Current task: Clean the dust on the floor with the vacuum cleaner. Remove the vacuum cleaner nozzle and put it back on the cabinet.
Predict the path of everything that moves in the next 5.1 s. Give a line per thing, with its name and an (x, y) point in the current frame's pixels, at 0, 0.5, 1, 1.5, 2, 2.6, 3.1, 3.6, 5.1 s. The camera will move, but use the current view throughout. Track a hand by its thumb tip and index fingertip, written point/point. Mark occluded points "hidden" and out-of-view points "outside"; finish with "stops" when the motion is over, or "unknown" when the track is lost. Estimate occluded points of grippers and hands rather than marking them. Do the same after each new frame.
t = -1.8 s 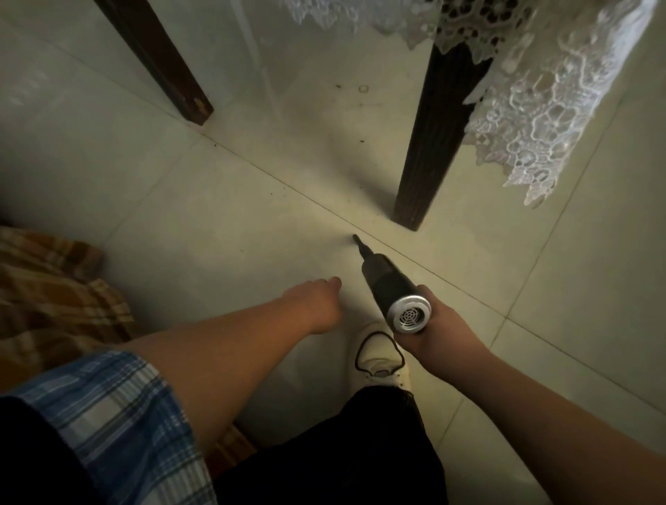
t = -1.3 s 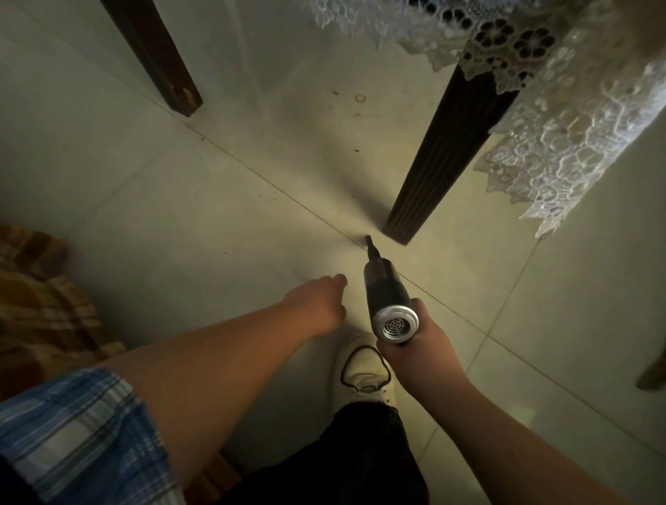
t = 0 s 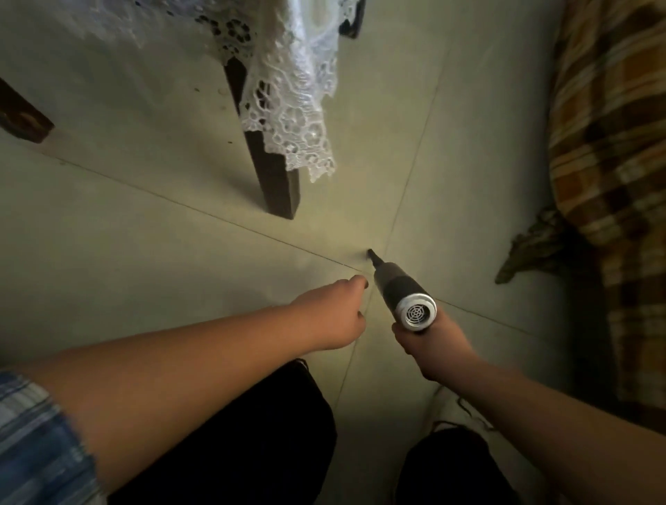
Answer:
black handheld vacuum cleaner: (403, 295) (458, 393) (566, 439) (487, 400) outside hidden outside hidden hidden
black crevice nozzle: (375, 258) (411, 349) (540, 394) (457, 364) outside hidden hidden hidden hidden
left hand: (363, 308)/(367, 274) (425, 409)/(426, 355) (532, 468)/(536, 418) (464, 430)/(457, 382) outside unknown
right hand: (393, 326)/(404, 310) (459, 440)/(458, 401) (544, 472)/(547, 443) (485, 445)/(481, 409) outside unknown

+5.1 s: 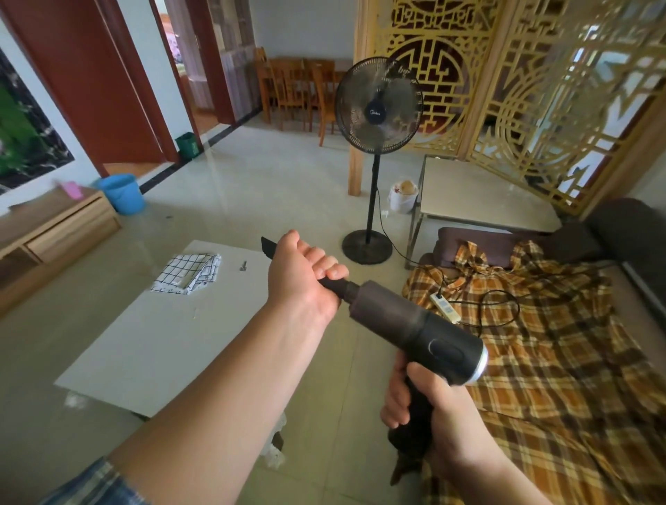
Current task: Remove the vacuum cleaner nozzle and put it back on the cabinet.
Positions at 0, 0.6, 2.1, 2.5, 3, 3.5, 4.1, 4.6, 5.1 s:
black handheld vacuum cleaner: (418, 335) (386, 345) outside outside outside outside outside outside outside
black crevice nozzle: (302, 268) (269, 286) outside outside outside outside outside outside outside
left hand: (301, 235)/(299, 260) (268, 244)/(264, 285) outside outside outside outside outside outside outside
right hand: (402, 363)/(396, 367) (388, 378)/(376, 381) outside outside outside outside outside outside outside

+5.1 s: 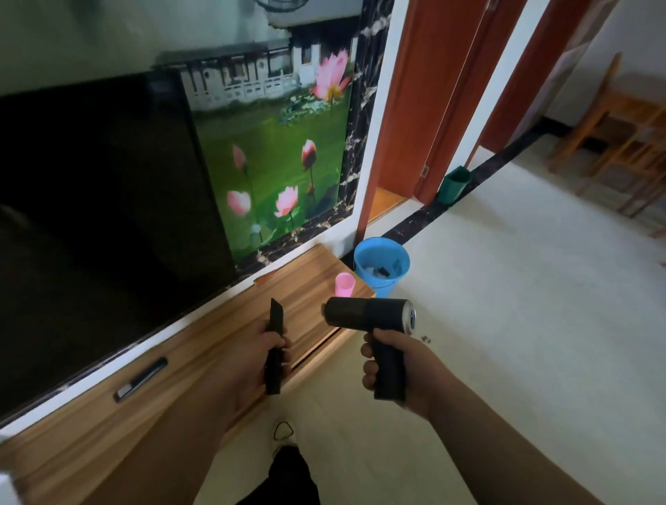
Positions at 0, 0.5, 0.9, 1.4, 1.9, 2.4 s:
black handheld vacuum cleaner: (370, 315) (352, 244) (341, 265) (320, 293) (306, 311) (305, 313)
black crevice nozzle: (275, 347) (285, 253) (290, 265) (292, 294) (284, 305) (293, 297)
left hand: (284, 344)/(291, 336) (291, 251)/(293, 248) (295, 263)/(289, 260) (295, 298)/(290, 294) (285, 310)/(284, 303) (292, 299)/(291, 294)
right hand: (366, 339)/(362, 339) (355, 253)/(355, 253) (349, 263)/(350, 272) (328, 302)/(330, 294) (314, 316)/(318, 311) (314, 318)/(319, 311)

